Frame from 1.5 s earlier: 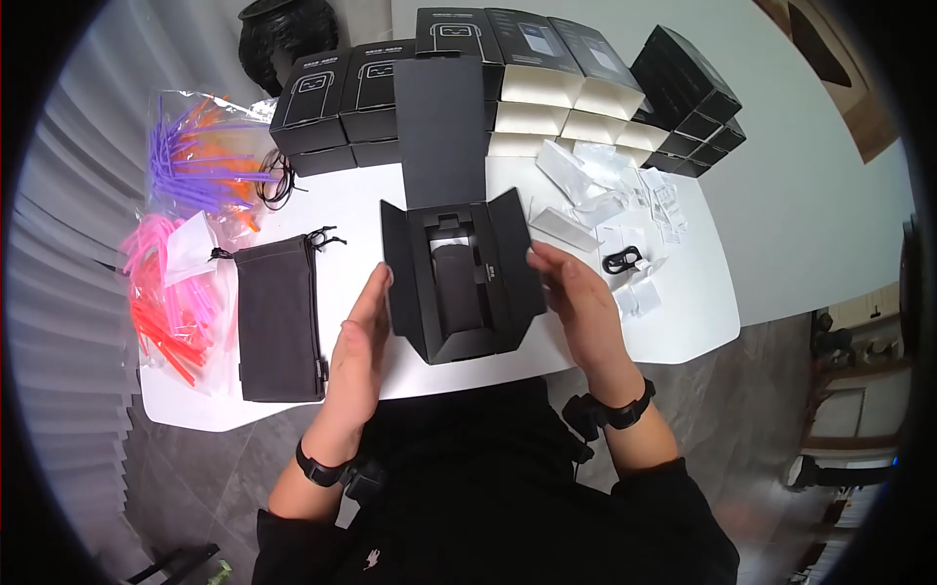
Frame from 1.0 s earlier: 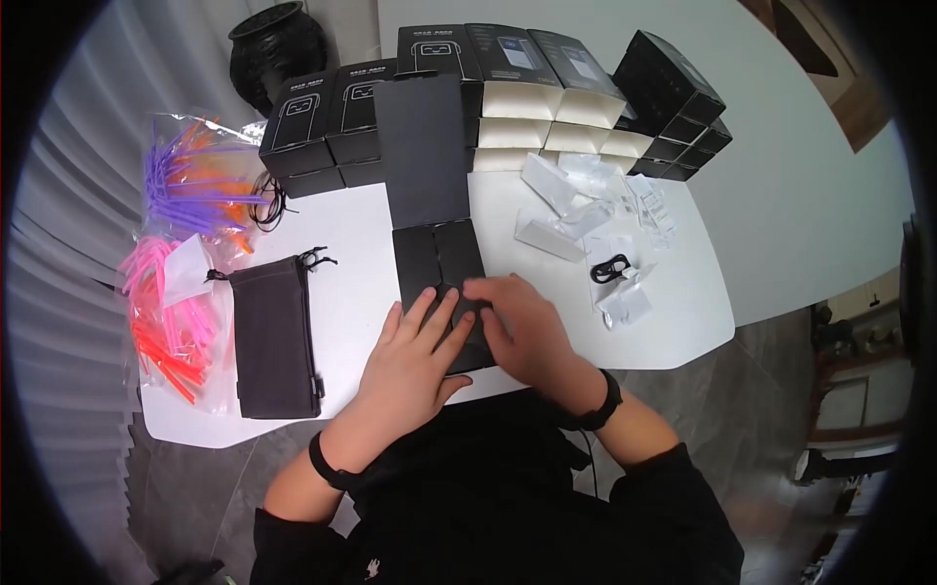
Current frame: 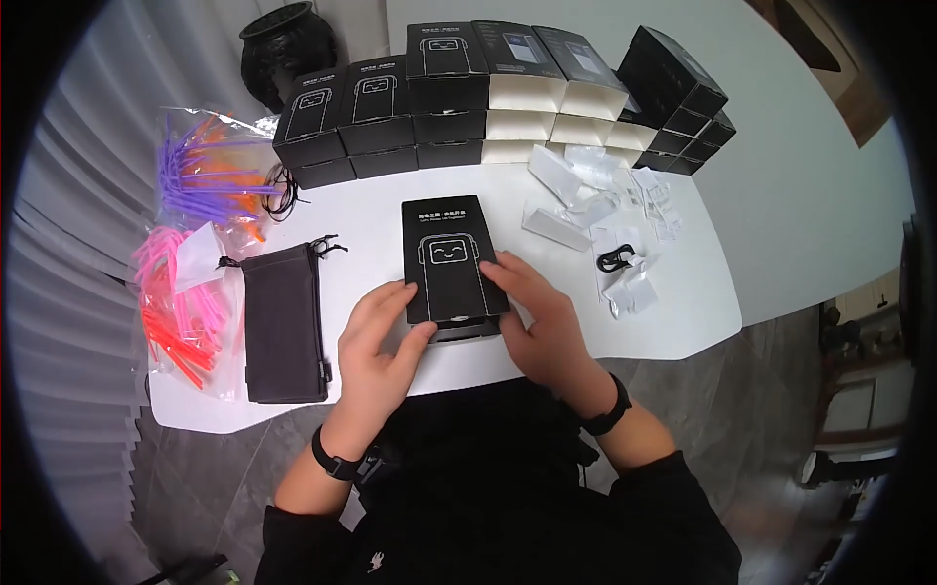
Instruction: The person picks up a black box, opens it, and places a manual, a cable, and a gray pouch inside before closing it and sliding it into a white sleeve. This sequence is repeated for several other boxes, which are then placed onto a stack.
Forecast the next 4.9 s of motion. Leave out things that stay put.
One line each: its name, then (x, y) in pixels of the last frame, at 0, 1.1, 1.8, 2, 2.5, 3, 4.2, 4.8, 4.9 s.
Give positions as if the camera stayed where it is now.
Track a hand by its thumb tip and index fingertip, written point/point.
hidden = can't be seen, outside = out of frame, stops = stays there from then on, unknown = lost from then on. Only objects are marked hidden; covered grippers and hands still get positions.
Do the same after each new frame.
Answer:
black box with robot face: (452, 263) (448, 268) (502, 201) (529, 191) (532, 248) (537, 259) (546, 224) (494, 233) (483, 231)
printed box sleeve with white interior: (584, 70) (584, 70) (584, 70) (584, 70) (583, 65) (588, 67) (658, 73) (582, 115) (575, 112)
left hand: (428, 325)/(412, 291) (424, 337)/(403, 290) (447, 258)/(439, 194) (458, 217)/(470, 177) (467, 275)/(480, 233) (471, 288)/(487, 242) (462, 253)/(469, 204) (420, 284)/(420, 223) (414, 280)/(419, 223)
right hand: (514, 310)/(488, 265) (480, 327)/(492, 288) (587, 201)/(570, 176) (635, 78)/(637, 78) (611, 77)/(614, 93) (631, 88)/(611, 74) (670, 116)/(643, 116) (591, 180)/(564, 178) (589, 173)/(558, 172)

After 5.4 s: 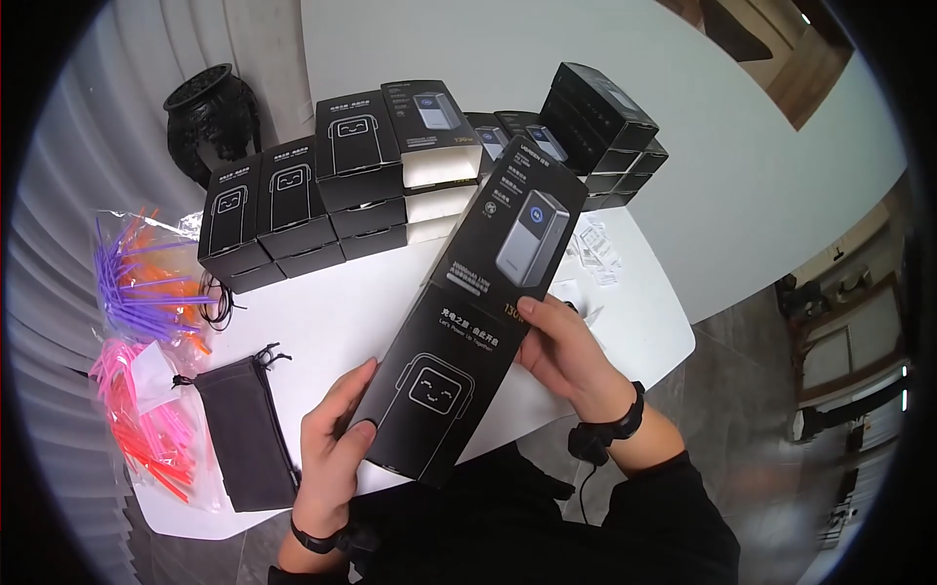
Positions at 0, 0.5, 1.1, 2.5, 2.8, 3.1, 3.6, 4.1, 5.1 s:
black box with robot face: (436, 380) (400, 450) hidden hidden hidden hidden hidden hidden hidden
printed box sleeve with white interior: (515, 231) (451, 321) (450, 371) (649, 112) stops
black box with robot face: (356, 139) (356, 139) (356, 139) (356, 139) (356, 139) (356, 139) (356, 139) (357, 142) (375, 325)
left hand: (371, 429)/(373, 365) (306, 446)/(337, 369) (327, 463)/(374, 410) (459, 367)/(464, 365) (461, 370)/(465, 368) (457, 361)/(463, 360) (360, 332)/(377, 312) (343, 179)/(302, 168) (368, 423)/(336, 380)
right hand: (519, 301)/(493, 292) (452, 423)/(446, 364) (450, 471)/(438, 407) (681, 126)/(671, 137) (681, 127)/(669, 137) (705, 150)/(695, 151) (572, 271)/(548, 269) (396, 192)/(407, 166) (430, 424)/(442, 362)

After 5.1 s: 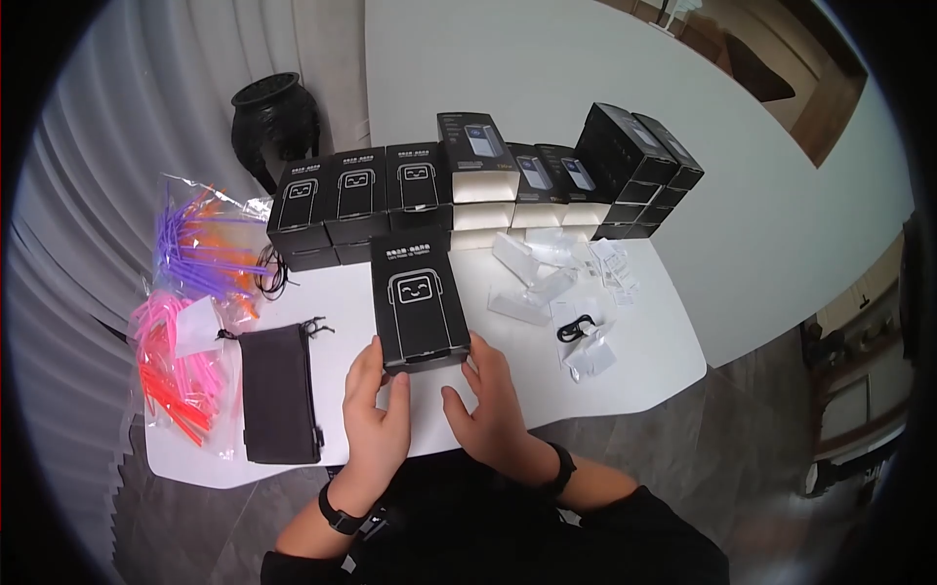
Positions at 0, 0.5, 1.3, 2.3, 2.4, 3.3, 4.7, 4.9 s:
black box with robot face: (419, 297) (439, 356) (429, 335) (433, 354) stops
white paper manual: (612, 263) (612, 263) (612, 263) (612, 263) (612, 263) (607, 257) (440, 339) (440, 348)
left hand: (399, 379)/(379, 337) (416, 427)/(397, 386) (443, 383)/(429, 358) (399, 398)/(398, 388) (386, 394)/(381, 382) (621, 369)/(613, 362) (430, 360)/(423, 345) (430, 377)/(419, 352)
right hand: (452, 390)/(470, 334) (479, 435)/(499, 382) (464, 373)/(442, 356) (498, 395)/(482, 361) (508, 395)/(492, 358) (612, 275)/(621, 261) (450, 327)/(439, 308) (447, 330)/(434, 314)

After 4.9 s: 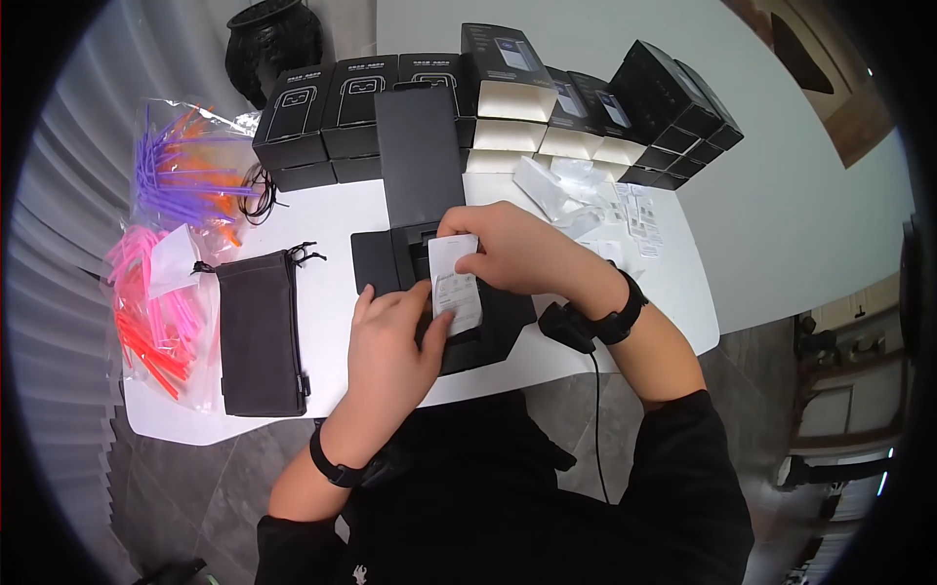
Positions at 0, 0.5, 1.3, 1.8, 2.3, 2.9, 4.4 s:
white paper manual: (455, 284) (440, 295) (438, 263) stops
gray fabric pouch: (259, 333) (259, 333) (259, 333) (261, 340) (258, 338) (423, 276) (450, 307)
coiled black cable: (599, 274) (599, 274) (599, 274) (599, 274) (599, 274) (599, 274) (584, 256)
left hand: (441, 318)/(429, 287) (457, 356)/(442, 331) (262, 312)/(263, 309) (241, 272)/(244, 264) (235, 269)/(238, 265) (389, 295)/(413, 261) (444, 343)/(438, 321)
right hand: (465, 262)/(449, 242) (451, 280)/(435, 260) (467, 282)/(452, 252) (293, 321)/(284, 287) (316, 306)/(301, 279) (497, 343)/(496, 337) (601, 258)/(602, 251)

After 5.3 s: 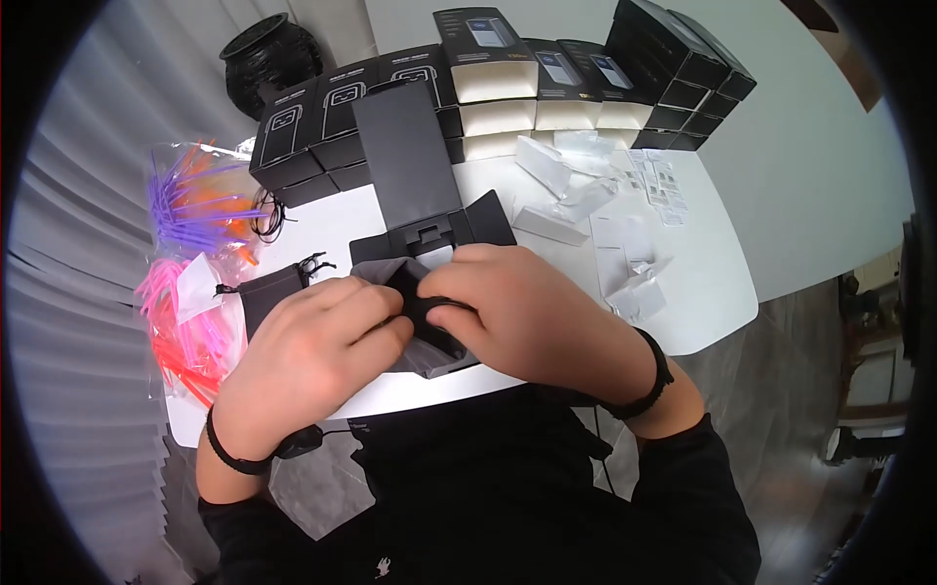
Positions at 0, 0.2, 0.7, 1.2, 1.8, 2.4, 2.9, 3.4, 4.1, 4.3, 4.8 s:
gray fabric pouch: (410, 314) (377, 324) (319, 348) (290, 374) (305, 308) (356, 351) (343, 357) (363, 358) (367, 327) (384, 310) (391, 340)
left hand: (384, 353)/(396, 329) (356, 359)/(365, 334) (293, 393)/(289, 361) (287, 389)/(201, 317) (274, 325)/(273, 320) (345, 367)/(338, 355) (302, 359)/(300, 354) (318, 412)/(289, 407) (232, 356)/(312, 289) (330, 383)/(376, 321) (355, 350)/(370, 325)
right hand: (443, 312)/(433, 298) (413, 297)/(392, 279) (356, 358)/(343, 300) (334, 363)/(328, 341) (345, 386)/(330, 328) (380, 363)/(357, 331) (385, 348)/(359, 318) (419, 373)/(422, 324) (415, 300)/(420, 260) (418, 321)/(413, 293) (433, 332)/(435, 342)

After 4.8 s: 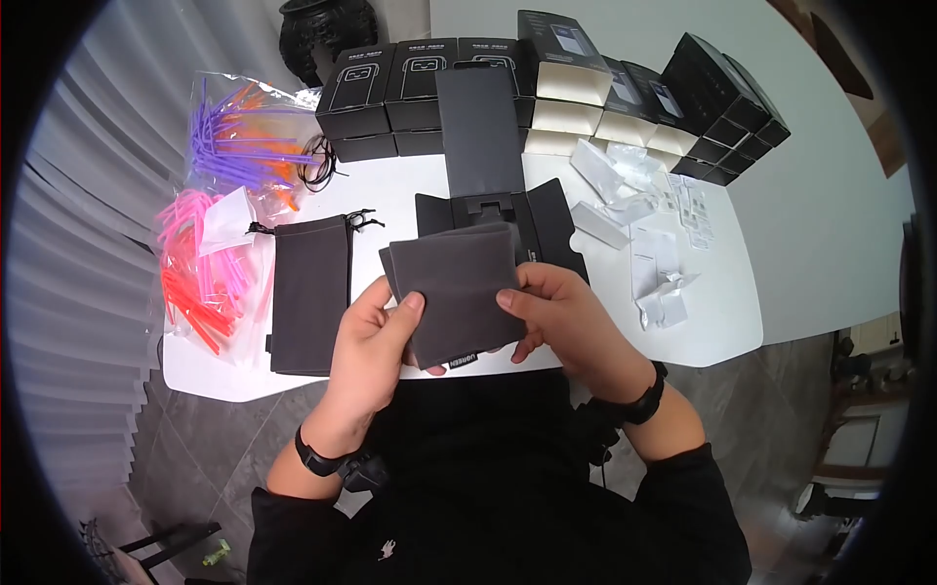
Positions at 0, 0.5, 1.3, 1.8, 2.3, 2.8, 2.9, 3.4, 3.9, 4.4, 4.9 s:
black box with robot face: (493, 219) (493, 219) (493, 219) (493, 219) (493, 219) (510, 237) (512, 237) (505, 247) (511, 222) (508, 242) (504, 242)
gray fabric pouch: (457, 294) (502, 272) (507, 242) (495, 255) (489, 249) (502, 257) (502, 257) hidden hidden hidden hidden
left hand: (419, 298)/(434, 277) (431, 264)/(457, 255) (506, 370)/(523, 335) (521, 356)/(510, 297) (527, 344)/(509, 303) (416, 289)/(407, 251) (440, 289)/(427, 243) (511, 366)/(512, 293) (491, 330)/(503, 277) (478, 325)/(470, 286) (477, 323)/(471, 298)
right hand: (500, 292)/(497, 304) (561, 229)/(536, 233) (521, 227)/(478, 196) (508, 248)/(482, 217) (517, 267)/(518, 260) (600, 246)/(582, 236) (586, 252)/(564, 239) (545, 299)/(541, 270) (524, 150)/(518, 125) (543, 319)/(532, 287) (524, 321)/(522, 300)

